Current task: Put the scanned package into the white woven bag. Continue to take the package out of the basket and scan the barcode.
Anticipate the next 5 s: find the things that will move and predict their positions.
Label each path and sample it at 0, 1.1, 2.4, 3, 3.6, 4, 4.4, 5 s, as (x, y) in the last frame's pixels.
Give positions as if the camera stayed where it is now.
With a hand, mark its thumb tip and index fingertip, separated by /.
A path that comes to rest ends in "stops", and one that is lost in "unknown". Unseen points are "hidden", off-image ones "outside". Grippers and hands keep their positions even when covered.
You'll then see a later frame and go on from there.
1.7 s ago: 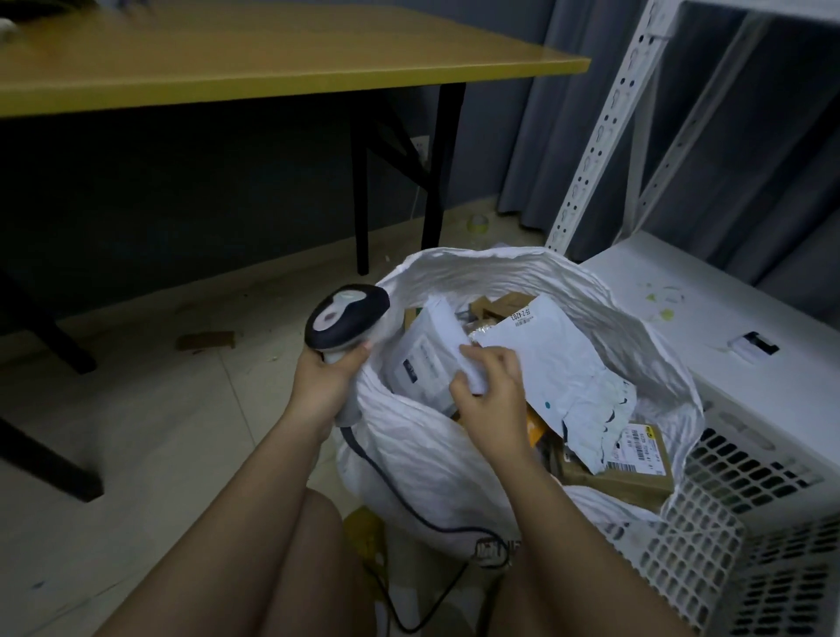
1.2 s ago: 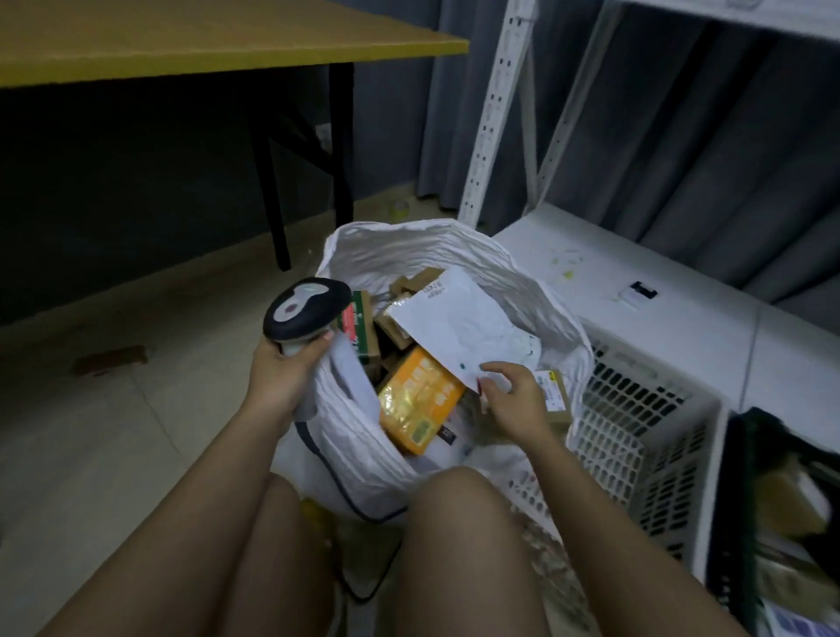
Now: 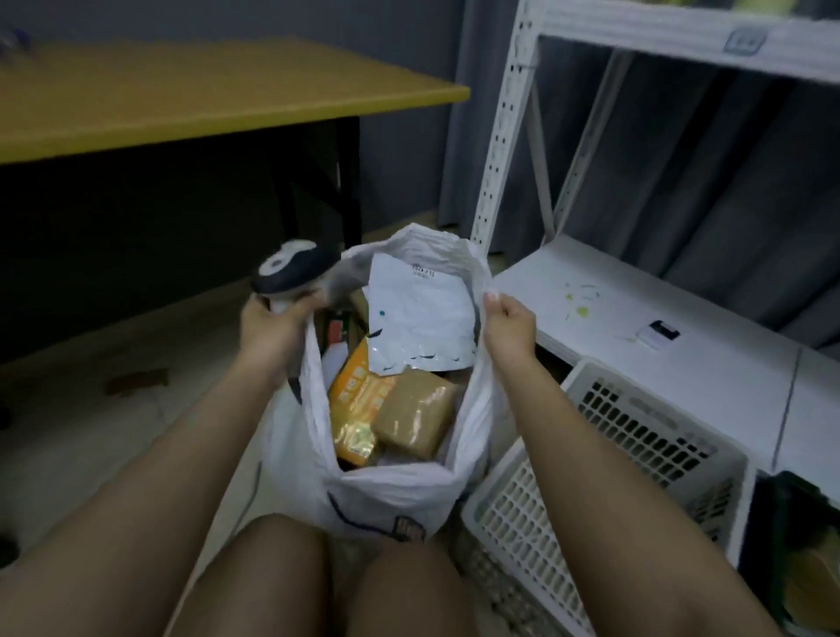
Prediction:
handheld barcode scanner: (294, 269) (198, 233) (325, 248) outside outside outside outside (639, 530)
white woven bag: (387, 387) (369, 396) (392, 407) (401, 428) stops
left hand: (317, 290)/(292, 278) (225, 264)/(202, 250) (347, 294)/(309, 243) outside outside outside outside (650, 594)/(624, 522)
right hand: (492, 293)/(486, 315) (518, 313)/(506, 316) (560, 338)/(590, 297) outside outside outside outside (787, 624)/(798, 616)

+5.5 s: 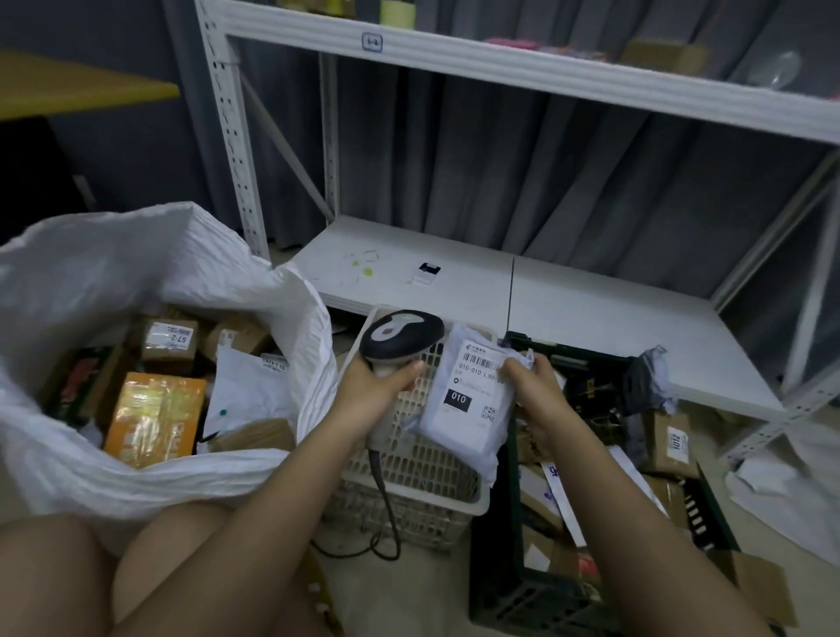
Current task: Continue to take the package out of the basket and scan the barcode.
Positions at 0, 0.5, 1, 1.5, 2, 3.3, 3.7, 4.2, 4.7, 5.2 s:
handheld barcode scanner: (402, 336) (440, 365) (448, 364) (392, 320) (79, 254) (494, 440) (502, 440) (459, 401) (419, 369) (434, 364)
gray plastic mailer labeled 010: (469, 397) (480, 384) (484, 387) (462, 335) (214, 300) hidden hidden (243, 391) stops
white Deeyeo mailer: (597, 489) (597, 489) (597, 489) (597, 489) (597, 489) (597, 489) (571, 485) (550, 409) (491, 425) (482, 444)
left hand: (423, 363)/(402, 340) (450, 394)/(441, 374) (460, 392)/(440, 367) (410, 352)/(390, 331) (138, 275)/(125, 267) (505, 460)/(503, 452) (516, 459)/(510, 455) (478, 419)/(473, 411) (442, 399)/(432, 389) (448, 397)/(430, 365)
right hand: (503, 367)/(509, 355) (498, 369)/(509, 357) (502, 371)/(513, 354) (489, 320)/(502, 309) (250, 299)/(258, 267) (586, 512)/(627, 478) (608, 484)/(602, 470) (593, 423)/(585, 406) (536, 393)/(526, 399) (483, 380)/(479, 368)

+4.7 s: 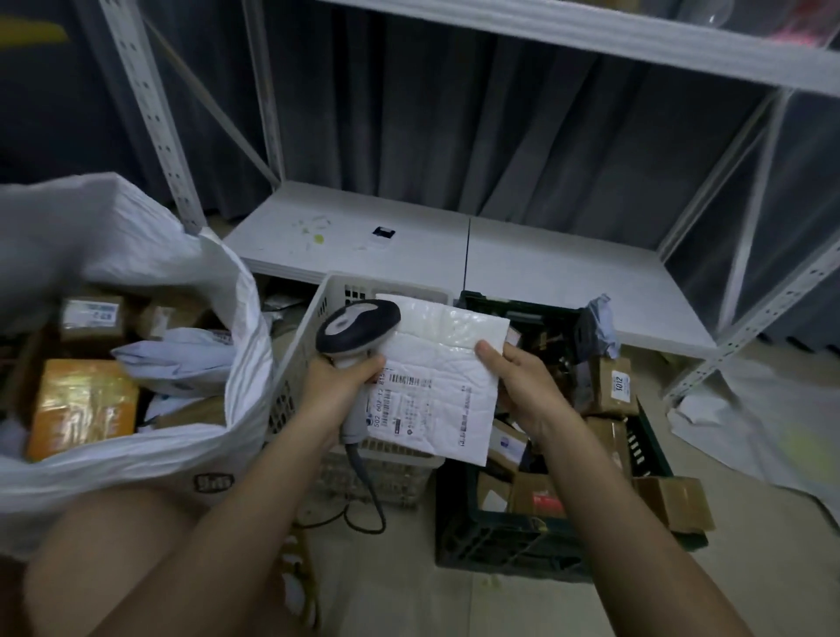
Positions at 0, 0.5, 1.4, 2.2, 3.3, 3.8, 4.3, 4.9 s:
handheld barcode scanner: (357, 328) (374, 322) (394, 334) (218, 244) (429, 350) (429, 383) (404, 385) (407, 378)
white Deeyeo mailer: (433, 378) (424, 397) (457, 343) (329, 222) (193, 350) stops
flat cardboard box with blue and white label: (494, 394) (494, 394) (494, 394) (494, 394) (494, 394) (495, 393) (507, 396) (499, 413)
left hand: (383, 356)/(371, 347) (389, 354)/(371, 324) (409, 358)/(386, 329) (258, 269)/(221, 245) (449, 374)/(434, 359) (442, 402)/(435, 392) (418, 402)/(407, 400) (422, 399)/(413, 391)
right hand: (477, 344)/(468, 351) (424, 335)/(421, 324) (494, 347)/(500, 337) (378, 225)/(389, 210) (537, 439)/(533, 436) (499, 406)/(521, 411) (514, 386)/(540, 398) (528, 381)/(541, 369)

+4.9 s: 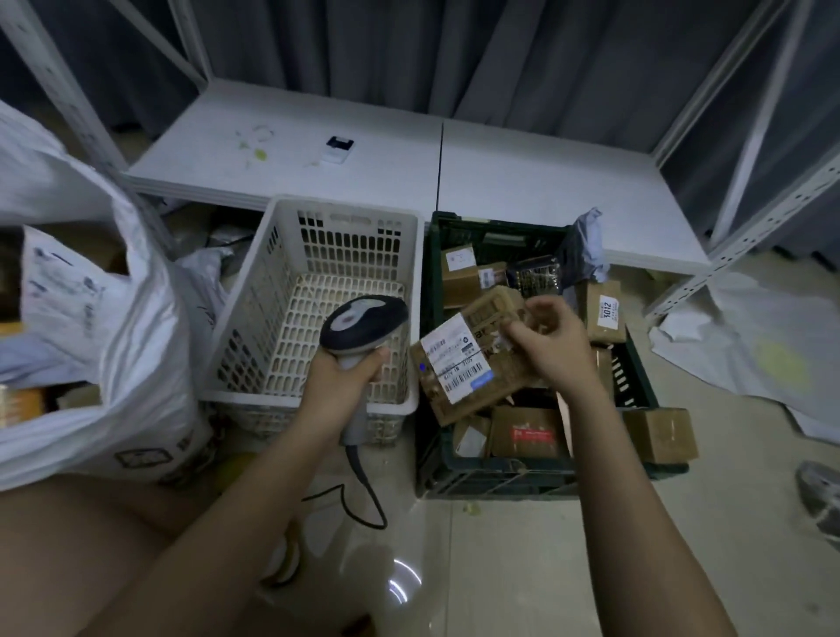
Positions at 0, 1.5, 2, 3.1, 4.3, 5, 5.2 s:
handheld barcode scanner: (364, 324) (320, 352) (322, 368) (348, 293) (243, 245) outside outside
flat cardboard box with blue and white label: (475, 355) (459, 363) (454, 366) (428, 291) (372, 208) (61, 209) (39, 256)
left hand: (381, 349)/(373, 338) (345, 372)/(338, 371) (345, 390)/(340, 379) (368, 334)/(346, 300) (277, 286)/(243, 241) outside outside
right hand: (507, 320)/(522, 305) (444, 350)/(456, 318) (460, 406)/(461, 330) (468, 307)/(478, 273) (416, 235)/(443, 187) outside outside

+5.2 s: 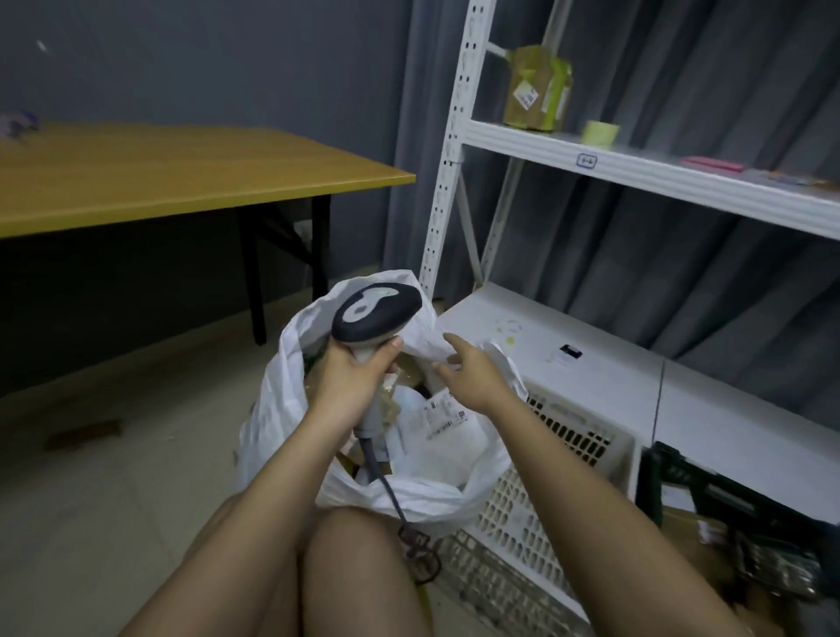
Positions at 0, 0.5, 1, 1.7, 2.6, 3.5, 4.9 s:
handheld barcode scanner: (377, 314) (612, 426) (662, 556) (607, 552) (563, 510) (541, 491) (568, 517)
flat cardboard box with blue and white label: (389, 366) (326, 414) stops
small white pouch with red logo: outside outside (697, 615) (696, 604) (620, 571) (621, 537) (629, 538)
left hand: (403, 335)/(387, 321) (626, 464)/(609, 433) (672, 587)/(657, 563) (620, 585)/(608, 549) (579, 543)/(562, 503) (563, 521)/(542, 497) (580, 547)/(564, 523)
right hand: (436, 360)/(447, 331) (683, 501)/(673, 482) outside outside (635, 548)/(637, 536) (668, 539)/(670, 535) (647, 556)/(650, 555)

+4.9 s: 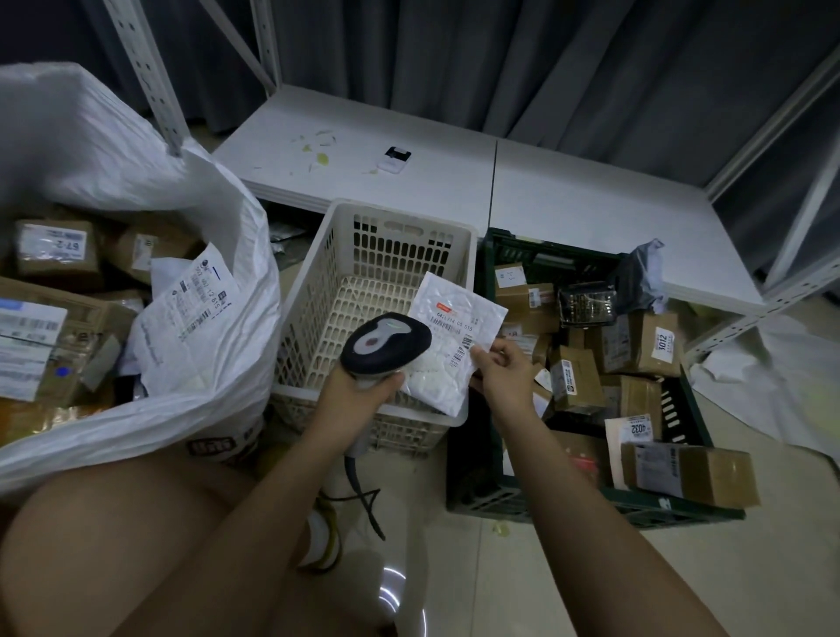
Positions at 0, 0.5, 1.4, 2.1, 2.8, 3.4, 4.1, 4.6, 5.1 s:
handheld barcode scanner: (385, 347) (392, 354) (184, 155) outside (483, 309) (471, 307) (453, 321) (425, 333) (410, 341)
small white pouch with red logo: (449, 343) (442, 344) (299, 152) outside hidden hidden hidden hidden hidden
black box with gold print: (587, 305) (587, 305) (587, 305) (587, 305) (587, 305) (583, 294) (540, 321) (469, 334) (447, 340)
left hand: (399, 374)/(385, 353) (404, 383)/(389, 352) (243, 211)/(189, 169) outside (497, 336)/(493, 322) (484, 328)/(472, 324) (474, 340)/(458, 326) (449, 351)/(435, 341) (427, 357)/(417, 338)
right hand: (474, 349)/(476, 348) (464, 350)/(466, 348) (390, 162)/(390, 157) (182, 201)/(158, 178) (566, 382)/(561, 378) (551, 305)/(596, 283) (517, 376)/(572, 312) (473, 377)/(464, 370) (449, 363)/(469, 356)

